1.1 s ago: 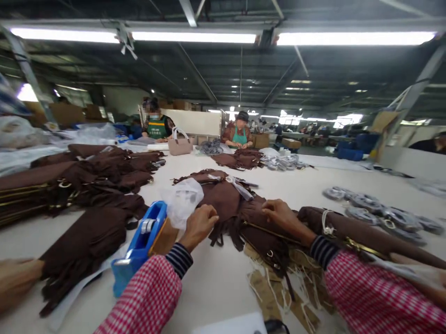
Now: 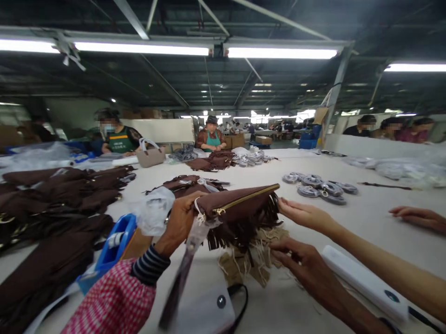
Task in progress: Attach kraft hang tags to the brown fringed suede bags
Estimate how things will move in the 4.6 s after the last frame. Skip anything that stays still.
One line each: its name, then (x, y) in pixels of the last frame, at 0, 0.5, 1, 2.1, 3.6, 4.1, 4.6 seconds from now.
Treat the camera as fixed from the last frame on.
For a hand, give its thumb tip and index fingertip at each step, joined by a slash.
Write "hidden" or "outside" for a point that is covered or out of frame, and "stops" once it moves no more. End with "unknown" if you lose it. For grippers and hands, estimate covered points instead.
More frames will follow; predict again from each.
brown fringed suede bag: (240, 212) (214, 229) (215, 226) (225, 238) hidden (186, 205) (204, 207)
left hand: (207, 205)/(214, 203) (182, 209)/(188, 206) (160, 218)/(170, 213) (180, 234)/(181, 236) unknown
right hand: (273, 251)/(268, 252) (249, 212)/(257, 191) (245, 190)/(247, 189) (249, 212)/(249, 210) unknown

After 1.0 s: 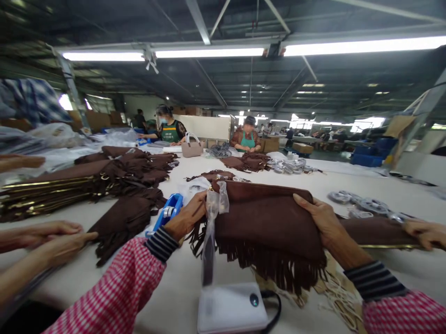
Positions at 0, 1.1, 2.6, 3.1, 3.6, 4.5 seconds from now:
brown fringed suede bag: (266, 225) (263, 241) hidden (230, 198) (242, 204) (262, 212)
left hand: (212, 203)/(217, 201) (218, 223)/(217, 226) unknown
right hand: (293, 198)/(293, 198) (288, 222)/(287, 221) unknown

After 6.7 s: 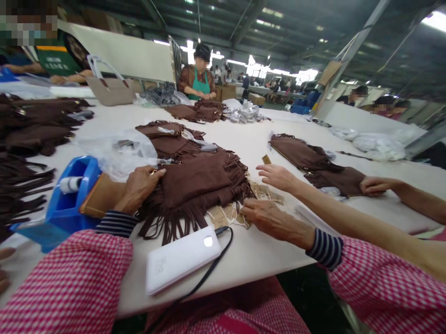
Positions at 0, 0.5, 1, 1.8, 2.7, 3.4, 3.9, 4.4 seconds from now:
kraft hang tag: hidden (273, 221) (242, 200) (169, 206) (170, 208) (170, 209) (170, 208) (168, 211)
left hand: (164, 171)/(160, 176) (149, 186)/(155, 172) (155, 177)/(152, 186) (151, 183)/(157, 181) (147, 183)/(156, 182) (144, 174)/(142, 170) (153, 182)/(155, 181) (146, 184)/(146, 185)
right hand: (252, 213)/(248, 221) (252, 191)/(252, 196) (207, 156)/(213, 159) (160, 175)/(157, 177) (155, 178)/(149, 176) (156, 181)/(156, 184) (155, 174)/(161, 175) (157, 174)/(157, 178)

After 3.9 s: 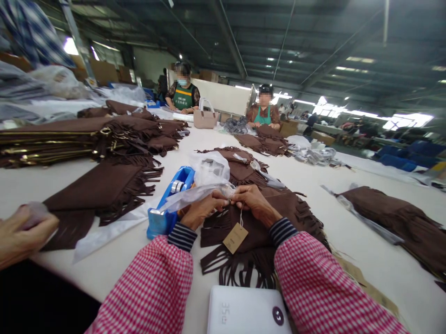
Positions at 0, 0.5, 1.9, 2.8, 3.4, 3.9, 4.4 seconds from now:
brown fringed suede bag: (270, 221) (271, 223) (269, 223) (264, 223) (263, 223) (265, 224) (281, 230)
kraft hang tag: (235, 238) (232, 240) (228, 212) (228, 197) (221, 193) (213, 203) (203, 213)
left hand: (227, 204)/(227, 203) (222, 204)/(221, 205) (224, 192)/(222, 195) (224, 199)/(224, 194) (220, 195)/(229, 187) (197, 202)/(201, 191) (238, 214)/(229, 213)
right hand: (231, 197)/(234, 200) (230, 197)/(230, 201) (233, 191)/(234, 198) (232, 195)/(230, 192) (243, 198)/(238, 193) (309, 210)/(307, 205) (311, 216)/(303, 214)

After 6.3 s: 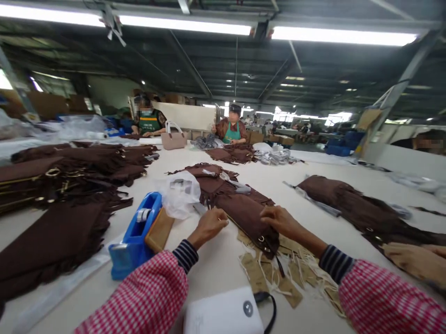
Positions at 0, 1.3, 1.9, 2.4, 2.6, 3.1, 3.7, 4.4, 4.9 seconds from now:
brown fringed suede bag: (230, 198) (228, 176) (268, 207) (268, 198) (272, 210) (247, 229) (245, 228) (243, 229) (241, 232)
kraft hang tag: hidden hidden hidden hidden hidden hidden hidden (324, 331) (253, 248)
left hand: (225, 220)/(226, 222) (220, 211)/(214, 202) (216, 210)/(214, 211) (276, 219)/(263, 177) (270, 211)/(266, 171) (216, 223)/(209, 219) (206, 230)/(216, 227) (204, 221)/(208, 215) (199, 205)/(203, 202)
right hand: (264, 219)/(261, 221) (250, 149)/(251, 151) (285, 178)/(289, 176) (288, 165)/(287, 151) (297, 140)/(287, 137) (256, 223)/(250, 215) (294, 303)/(294, 310) (316, 226)/(322, 238) (239, 214)/(233, 210)

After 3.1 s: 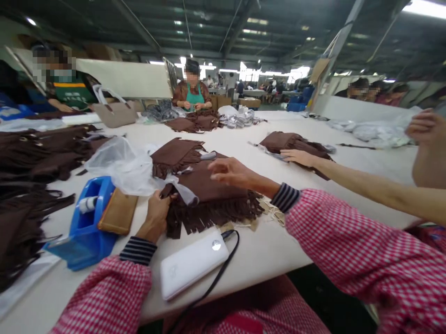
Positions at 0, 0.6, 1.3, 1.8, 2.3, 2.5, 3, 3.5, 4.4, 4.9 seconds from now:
brown fringed suede bag: (213, 190) (211, 190) (209, 191) (208, 195) (199, 198) (197, 198) (194, 200) (194, 201) stops
kraft hang tag: hidden hidden (257, 239) (213, 203) (188, 194) stops
left hand: (181, 192)/(174, 191) (172, 201)/(184, 196) (168, 194)/(173, 188) (160, 180)/(165, 177) (163, 190)/(164, 191) (162, 191)/(168, 188) (161, 191)/(167, 188) (163, 190)/(166, 188) (157, 187)/(162, 178) (158, 170)/(165, 164)
right hand: (214, 181)/(209, 176) (251, 231)/(250, 235) (254, 168)/(260, 177) (197, 177)/(191, 176) (177, 177)/(175, 180) (174, 178)/(172, 182) (173, 180)/(170, 184) (169, 184)/(166, 187) (168, 188)/(168, 189) (171, 181)/(177, 181)

